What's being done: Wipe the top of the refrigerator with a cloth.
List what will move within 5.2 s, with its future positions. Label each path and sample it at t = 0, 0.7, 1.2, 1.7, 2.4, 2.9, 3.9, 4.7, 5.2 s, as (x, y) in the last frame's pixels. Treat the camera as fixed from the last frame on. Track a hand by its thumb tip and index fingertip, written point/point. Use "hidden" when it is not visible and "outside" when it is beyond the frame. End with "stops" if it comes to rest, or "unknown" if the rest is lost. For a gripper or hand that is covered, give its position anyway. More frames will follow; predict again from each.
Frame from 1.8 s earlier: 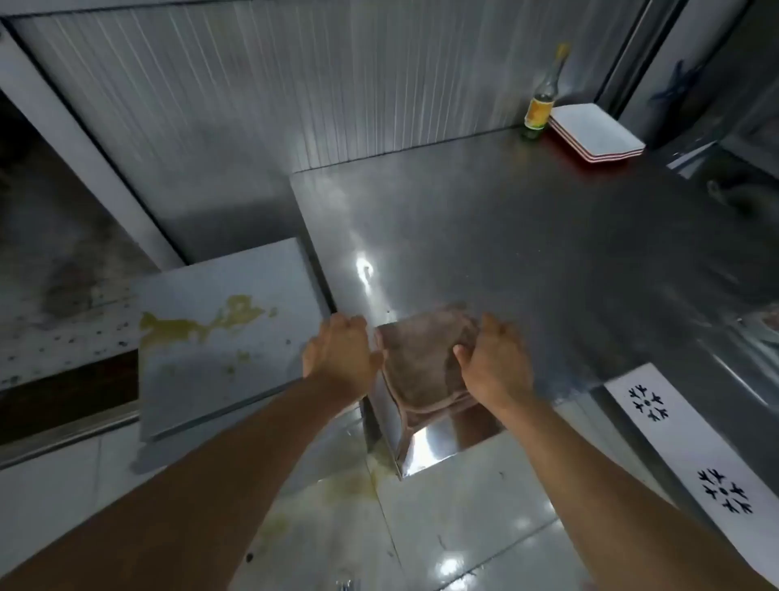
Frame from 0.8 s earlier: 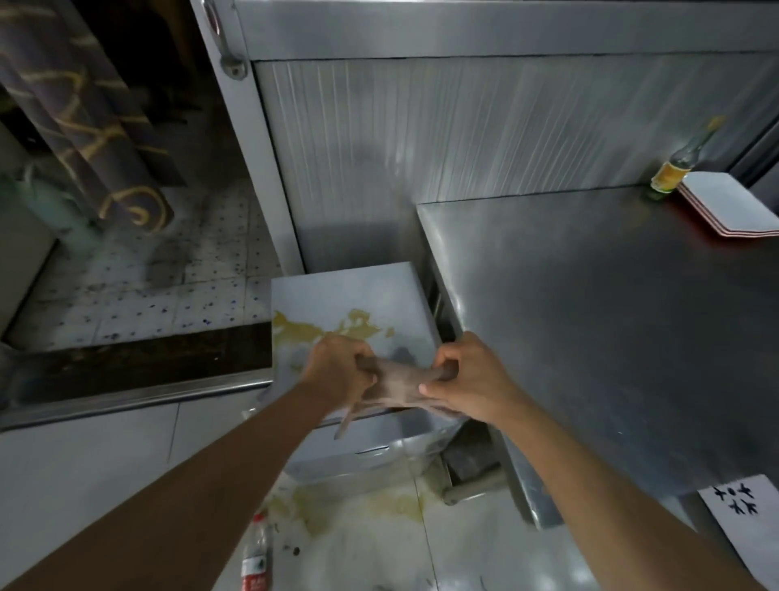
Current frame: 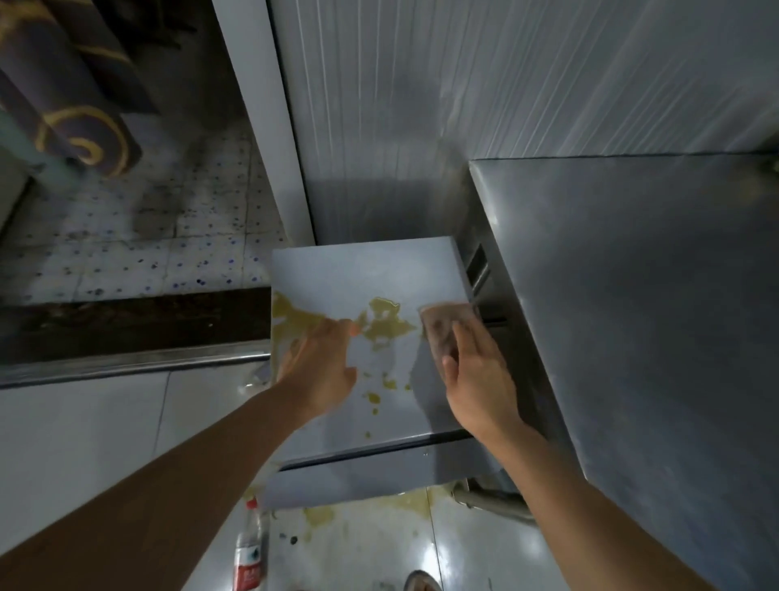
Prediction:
brown cleaning cloth: (446, 335) (435, 237) (400, 281) (331, 268) (273, 247) (297, 293) (373, 352) (456, 333) (378, 347)
left hand: (354, 362)/(354, 324) (328, 286)/(340, 263) (291, 289)/(307, 260) (282, 291)/(296, 259) (236, 307)/(244, 278) (238, 320)/(249, 289) (298, 349)/(313, 311) (290, 365)/(304, 336) (276, 384)/(285, 340)
right hand: (447, 354)/(457, 312) (436, 248)/(430, 230) (402, 309)/(394, 280) (327, 296)/(318, 261) (278, 269)/(267, 241) (297, 315)/(291, 284) (366, 388)/(365, 351) (439, 358)/(455, 321) (371, 378)/(378, 339)

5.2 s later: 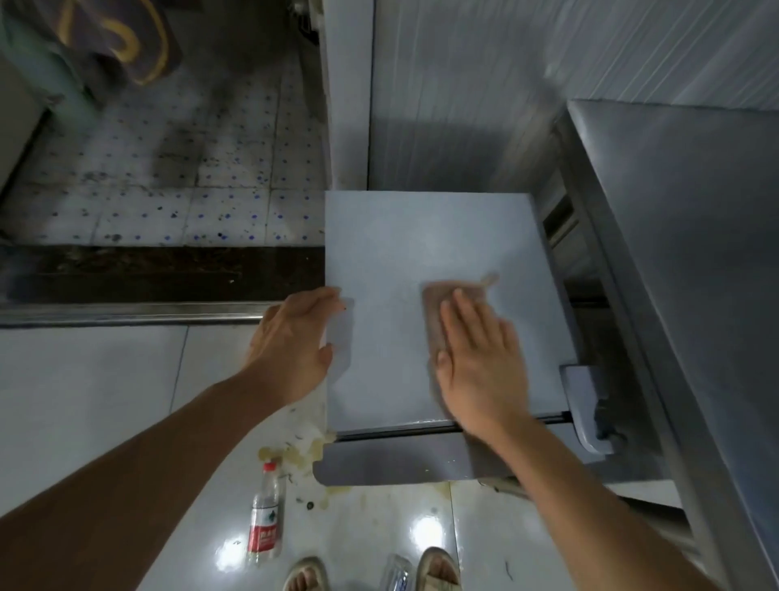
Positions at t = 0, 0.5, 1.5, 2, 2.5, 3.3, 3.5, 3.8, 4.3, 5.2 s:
brown cleaning cloth: (450, 311) (362, 381) (536, 396) (540, 393) (558, 407) (462, 413) (457, 407) (491, 382) (552, 412) (583, 379)
left hand: (330, 344)/(342, 294) (301, 358)/(314, 307) (369, 428)/(399, 377) (427, 415)/(452, 361) (425, 418)/(459, 364) (422, 393)/(452, 360) (417, 369)/(437, 339) (466, 340)/(499, 356) (512, 373)/(547, 376) (525, 325)/(539, 321)
right hand: (443, 346)/(448, 302) (370, 432)/(360, 380) (520, 438)/(535, 390) (525, 443)/(544, 392) (549, 472)/(563, 412) (514, 423)/(488, 386) (494, 418)/(460, 374) (505, 380)/(516, 326) (598, 393)/(594, 383) (624, 398)/(650, 395)

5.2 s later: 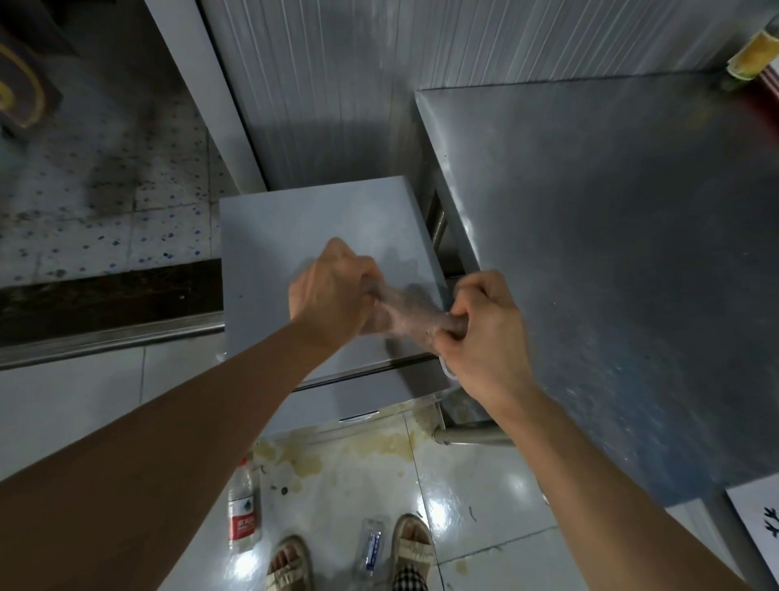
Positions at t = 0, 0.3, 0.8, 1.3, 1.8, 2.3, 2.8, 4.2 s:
brown cleaning cloth: (411, 317) (414, 324) (423, 311) (408, 245) (396, 183) (316, 181) (367, 182) (348, 268)
left hand: (366, 283)/(378, 278) (362, 321)/(398, 313) (324, 291)/(337, 256) (324, 271)/(334, 245) (305, 238)/(305, 217) (254, 256)/(249, 219) (242, 270)/(224, 234) (244, 316)/(249, 272)
right hand: (442, 326)/(454, 319) (414, 381)/(431, 354) (411, 357)/(410, 314) (393, 283)/(402, 240) (379, 211)/(390, 176) (292, 209)/(293, 178) (349, 207)/(350, 176) (348, 308)/(335, 274)

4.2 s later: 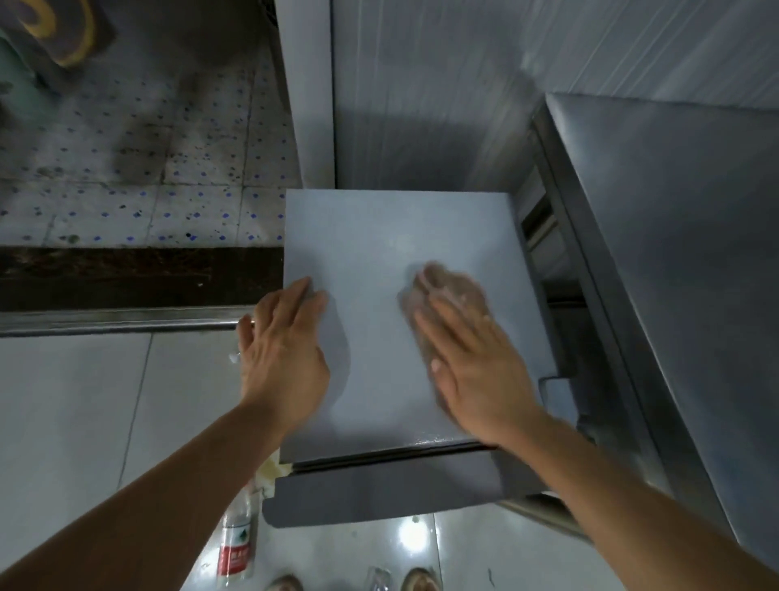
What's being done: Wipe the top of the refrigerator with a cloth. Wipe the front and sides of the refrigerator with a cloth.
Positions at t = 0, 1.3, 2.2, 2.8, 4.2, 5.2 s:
brown cleaning cloth: (444, 302) (527, 363) (454, 358) (287, 434) (534, 471) (482, 476)
left hand: (303, 346)/(316, 290) (310, 427)/(343, 379) (238, 452)/(254, 375) (210, 535)/(217, 448) (334, 514)/(328, 486) (339, 503)/(335, 495)
right hand: (438, 355)/(424, 307) (502, 408)/(512, 355) (417, 397)/(439, 354) (270, 523)/(248, 461) (522, 484)/(541, 458) (458, 464)/(463, 495)

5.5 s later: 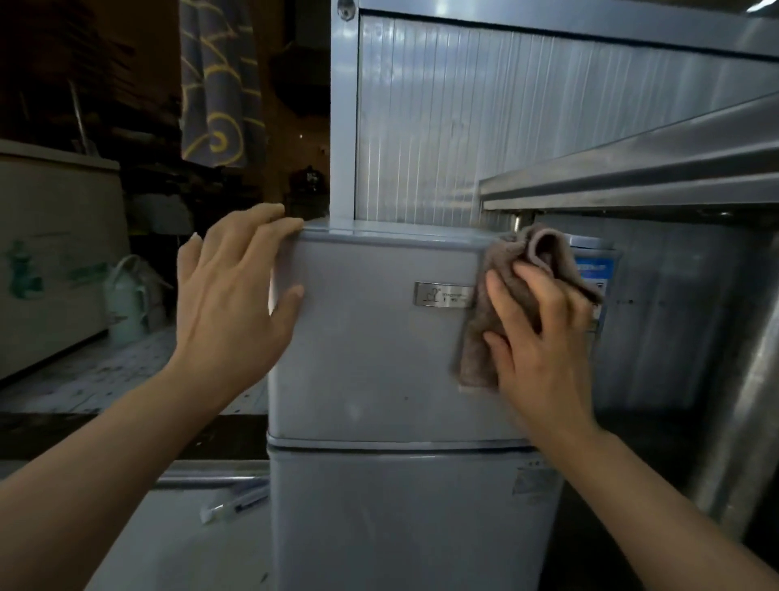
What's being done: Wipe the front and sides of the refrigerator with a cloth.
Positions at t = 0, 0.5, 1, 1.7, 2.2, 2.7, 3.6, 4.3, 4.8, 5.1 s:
brown cleaning cloth: (523, 292) (327, 265) (295, 371) (372, 425) (510, 354) (558, 341) (528, 421) (540, 458) (414, 453) (392, 443)
left hand: (296, 291)/(293, 221) (244, 296)/(258, 209) (194, 353)/(193, 275) (279, 325)/(300, 245) (329, 290)/(331, 229) (387, 375)/(401, 294) (305, 450)/(305, 379) (291, 483)/(265, 411) (289, 483)/(263, 417) (274, 500)/(263, 424)
right hand: (490, 330)/(498, 266) (307, 293)/(292, 261) (299, 431)/(271, 402) (360, 469)/(334, 408) (476, 382)/(493, 324) (520, 360)/(558, 303) (488, 440)/(519, 391) (522, 466)/(558, 425) (385, 457)/(381, 438) (362, 463)/(353, 439)

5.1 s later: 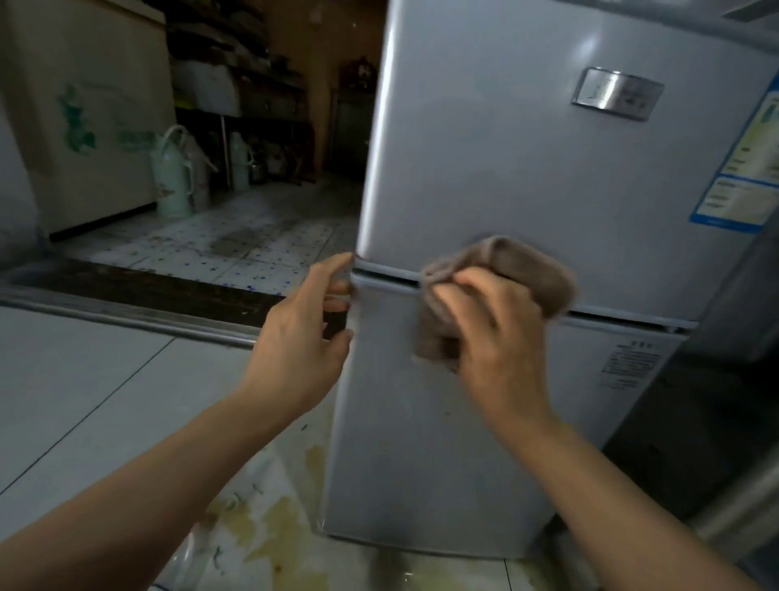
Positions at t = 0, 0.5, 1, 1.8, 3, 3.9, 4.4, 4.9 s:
brown cleaning cloth: (493, 286) (388, 251) (370, 398) (525, 329) (633, 363) (593, 409) (535, 398) (460, 420)
left hand: (352, 329)/(350, 246) (294, 348)/(274, 277) (286, 385)/(277, 317) (366, 360)/(346, 331) (352, 393)/(338, 365) (355, 401)/(342, 379) (353, 400)/(340, 383) (341, 421)/(341, 391)
right hand: (455, 302)/(446, 279) (337, 273)/(330, 257) (353, 445)/(332, 415) (497, 344)/(488, 307) (613, 378)/(690, 328) (584, 417)/(633, 388) (522, 405)/(531, 368) (456, 427)/(422, 410)

